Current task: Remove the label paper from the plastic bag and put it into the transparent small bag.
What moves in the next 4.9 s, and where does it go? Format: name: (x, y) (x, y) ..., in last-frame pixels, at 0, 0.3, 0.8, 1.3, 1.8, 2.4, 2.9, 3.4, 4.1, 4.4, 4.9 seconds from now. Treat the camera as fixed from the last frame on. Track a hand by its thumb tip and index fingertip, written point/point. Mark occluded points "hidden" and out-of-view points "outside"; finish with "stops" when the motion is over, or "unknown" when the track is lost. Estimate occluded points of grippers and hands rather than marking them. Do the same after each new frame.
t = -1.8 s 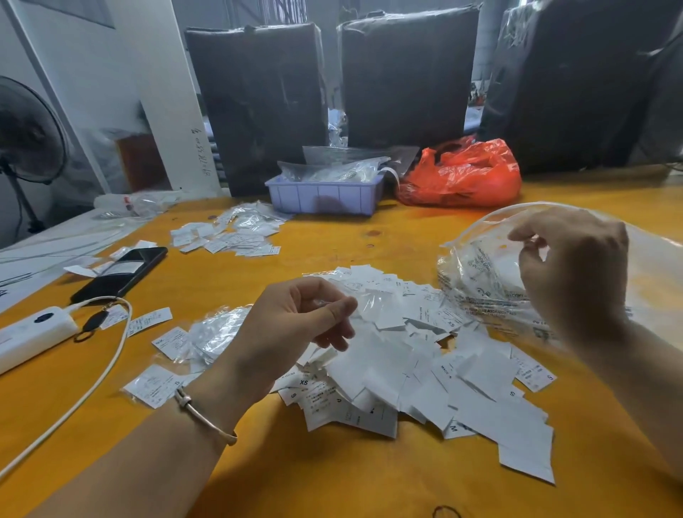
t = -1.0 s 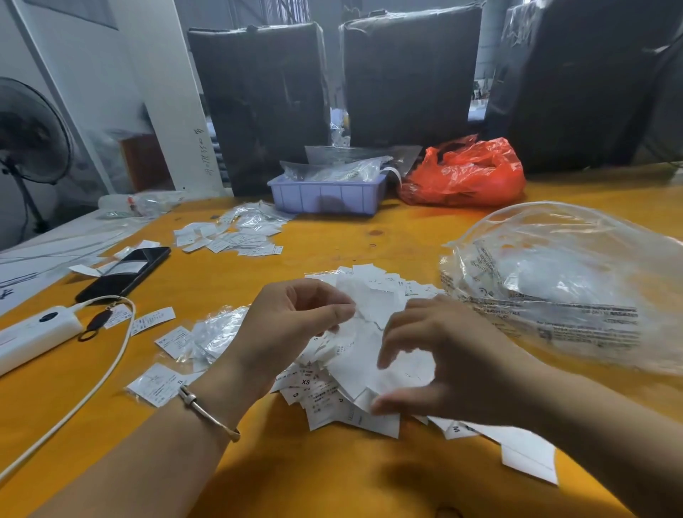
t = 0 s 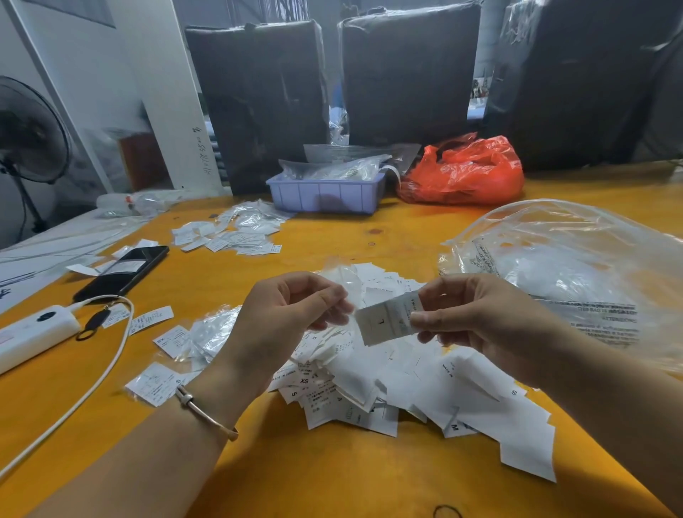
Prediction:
small transparent bag: (344, 286) (350, 291) (367, 312) (362, 318) (355, 320) (355, 321) (363, 317) (363, 305) (371, 313) stops
white size L label: (390, 318) (393, 326) (391, 316) (381, 327) (384, 323) (388, 315) (413, 303) (425, 300) (419, 261) (418, 265) (410, 282)
left hand: (340, 288)/(348, 297) (348, 296)/(353, 303) (364, 318)/(362, 322) (349, 323)/(350, 326) (346, 322)/(348, 326) (347, 328)/(343, 331) (358, 304)/(360, 304) (365, 313)/(369, 311) (374, 327)/(375, 318) (374, 327)/(378, 320) (369, 322)/(373, 319)
right hand: (415, 331)/(410, 316) (416, 340)/(411, 311) (401, 322)/(410, 292) (393, 339)/(385, 302) (401, 323)/(402, 290) (408, 314)/(418, 314) (431, 297)/(417, 282) (428, 300)/(431, 288) (423, 282)/(423, 238) (408, 281)/(422, 231) (405, 294)/(404, 248)

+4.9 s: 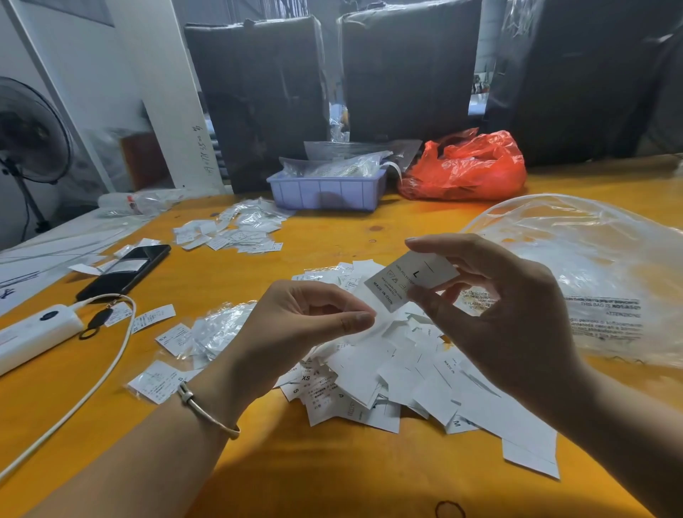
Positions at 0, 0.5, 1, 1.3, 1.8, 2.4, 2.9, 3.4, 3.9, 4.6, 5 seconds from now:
small transparent bag: (369, 312) (375, 321) (363, 316) (366, 319) (354, 336) (232, 334) (229, 334) (223, 332) hidden hidden hidden
white size L label: (411, 278) (397, 310) (369, 319) (367, 319) (353, 340) (228, 340) (225, 339) (219, 338) hidden hidden hidden
small transparent bag: hidden hidden hidden hidden hidden hidden (521, 241) (377, 308) (338, 295) (345, 288) (345, 288)
left hand: (370, 319)/(374, 315) (380, 324)/(381, 326) (371, 318)/(374, 316) (373, 316)/(375, 317) (374, 315)/(377, 318) (254, 313)/(243, 311) (296, 288)/(292, 274) (388, 326)/(388, 296) (332, 277)/(324, 291) (334, 289)/(334, 290) (336, 291)/(336, 291)
right hand: (406, 290)/(405, 244) (392, 311)/(380, 275) (396, 304)/(388, 294) (401, 306)/(396, 284) (386, 315)/(377, 315) (516, 276)/(530, 264) (518, 223)/(525, 223) (394, 315)/(385, 312) (364, 412)/(365, 354) (381, 346)/(386, 350) (363, 371)/(380, 349)

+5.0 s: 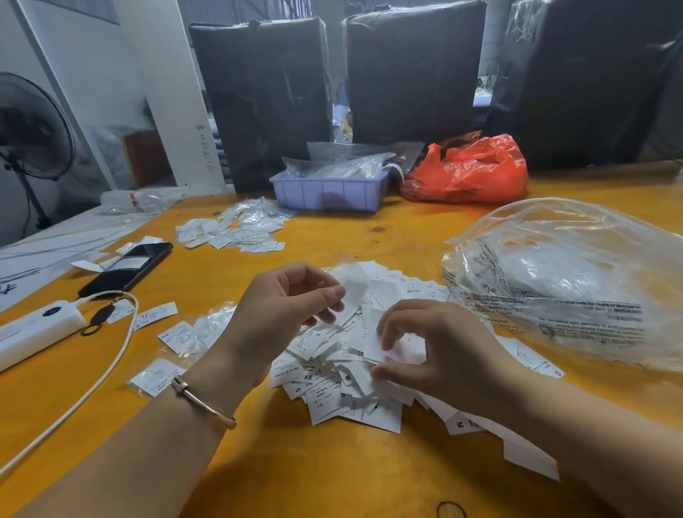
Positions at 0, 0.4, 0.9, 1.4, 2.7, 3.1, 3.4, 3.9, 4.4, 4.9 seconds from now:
small transparent bag: (348, 288) (348, 289) (349, 289) (342, 294) (347, 292) (366, 299) (373, 313) (383, 322) (378, 309) (380, 314)
white size S label: hidden hidden (386, 311) (416, 278) (427, 301) (422, 290) (411, 281) (404, 283) (437, 256) (424, 276)
left hand: (339, 291)/(340, 291) (339, 292)/(340, 292) (340, 295)/(340, 295) (342, 292)/(341, 293) (350, 307)/(355, 304) (365, 324)/(371, 314) (373, 332)/(373, 329) (380, 327)/(382, 329) (372, 326)/(368, 317) (375, 328)/(371, 319)
right hand: (365, 371)/(382, 350) (356, 356)/(374, 338) (394, 316)/(392, 317) (430, 288)/(442, 265) (414, 308)/(420, 297) (410, 305)/(404, 254) (396, 307)/(384, 306) (397, 313)/(391, 319) (437, 271)/(443, 177) (428, 285)/(431, 291)

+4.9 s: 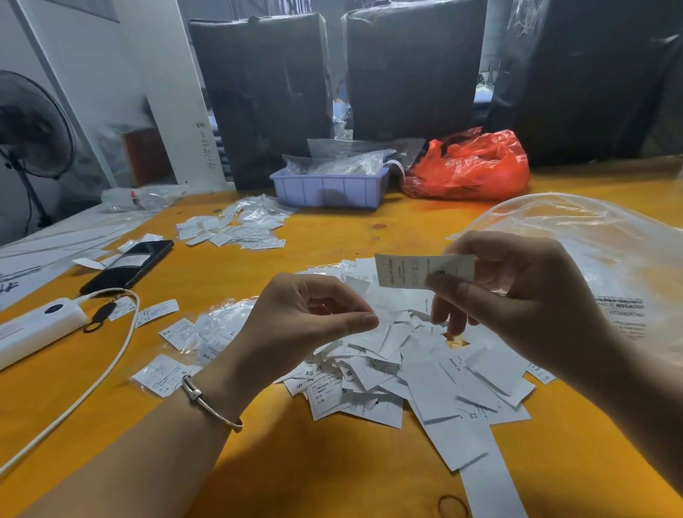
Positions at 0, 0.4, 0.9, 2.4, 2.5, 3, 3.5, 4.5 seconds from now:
white size S label: (425, 271) (434, 273) hidden (444, 267) (442, 273) (443, 277) (443, 278) (430, 263)
left hand: (376, 324)/(372, 315) (371, 319)/(374, 311) (367, 302)/(378, 293) (376, 317)/(379, 306) (377, 318)/(380, 307) (383, 318)/(386, 308) (382, 320)/(389, 311) (380, 323)/(384, 313)
right hand: (429, 280)/(432, 287) (441, 277)/(439, 286) (408, 294)/(392, 290) (452, 262)/(459, 254) (450, 266)/(456, 261) (451, 268)/(459, 267) (450, 268)/(458, 266) (448, 267)/(417, 258)

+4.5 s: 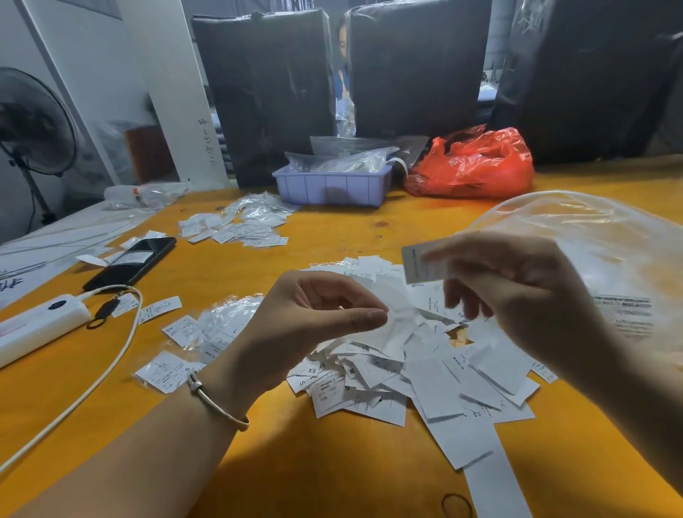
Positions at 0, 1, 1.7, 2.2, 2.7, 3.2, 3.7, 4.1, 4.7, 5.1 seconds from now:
small transparent bag: (390, 317) (392, 318) (392, 319) (392, 328) (394, 337) (390, 338) (386, 337) (385, 339) (388, 323) (389, 319)
white size S label: (435, 261) (439, 256) (448, 267) (436, 296) (440, 304) (439, 303) (446, 307) (436, 320) (460, 263) (426, 295)
left hand: (384, 320)/(389, 311) (389, 323)/(389, 310) (390, 322)/(391, 315) (390, 325)/(395, 323) (393, 327)/(402, 332) (393, 320)/(405, 335) (390, 319)/(403, 328) (395, 323)/(401, 334) (383, 316)/(391, 312) (386, 306)/(392, 298)
right hand: (453, 264)/(422, 255) (436, 260)/(426, 271) (453, 276)/(449, 242) (448, 295)/(445, 290) (453, 302)/(454, 300) (452, 303)/(450, 298) (460, 319)/(452, 304) (446, 328)/(434, 310) (452, 261)/(432, 243) (400, 318)/(394, 321)

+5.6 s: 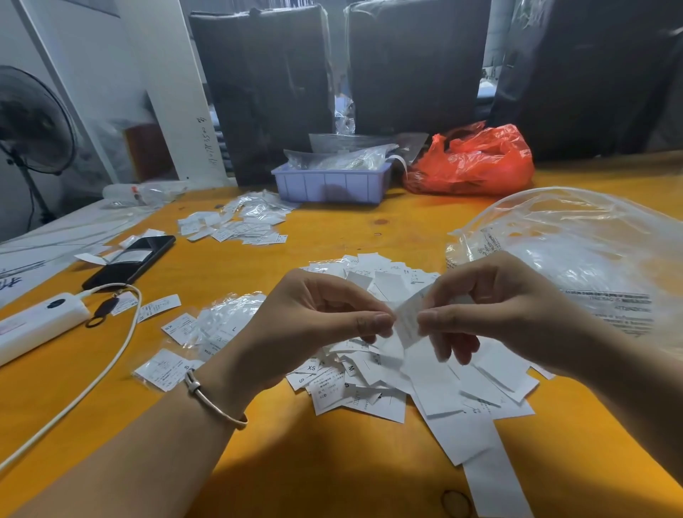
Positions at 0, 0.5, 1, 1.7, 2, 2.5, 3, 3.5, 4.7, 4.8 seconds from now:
small transparent bag: (400, 326) (399, 325) (402, 334) (383, 341) (382, 342) (384, 349) (380, 339) (380, 328) (373, 323) (379, 320)
white size S label: (422, 312) (459, 246) (438, 288) (436, 301) (436, 307) (431, 325) (402, 329) (387, 326) (373, 325) (379, 322)
left hand: (387, 323)/(396, 315) (391, 331)/(393, 319) (395, 340)/(394, 327) (384, 321)/(391, 315) (381, 322)/(392, 316) (395, 334)/(399, 330) (394, 319)/(401, 326) (394, 314)/(387, 314) (377, 272)/(379, 294) (373, 277)/(384, 288)
right hand: (418, 316)/(420, 330) (457, 259)/(441, 187) (442, 285)/(442, 276) (442, 293)/(446, 296) (445, 305)/(447, 306) (437, 329)/(424, 338) (403, 333)/(408, 328) (386, 332)/(391, 321) (397, 309)/(389, 289) (408, 303)/(392, 285)

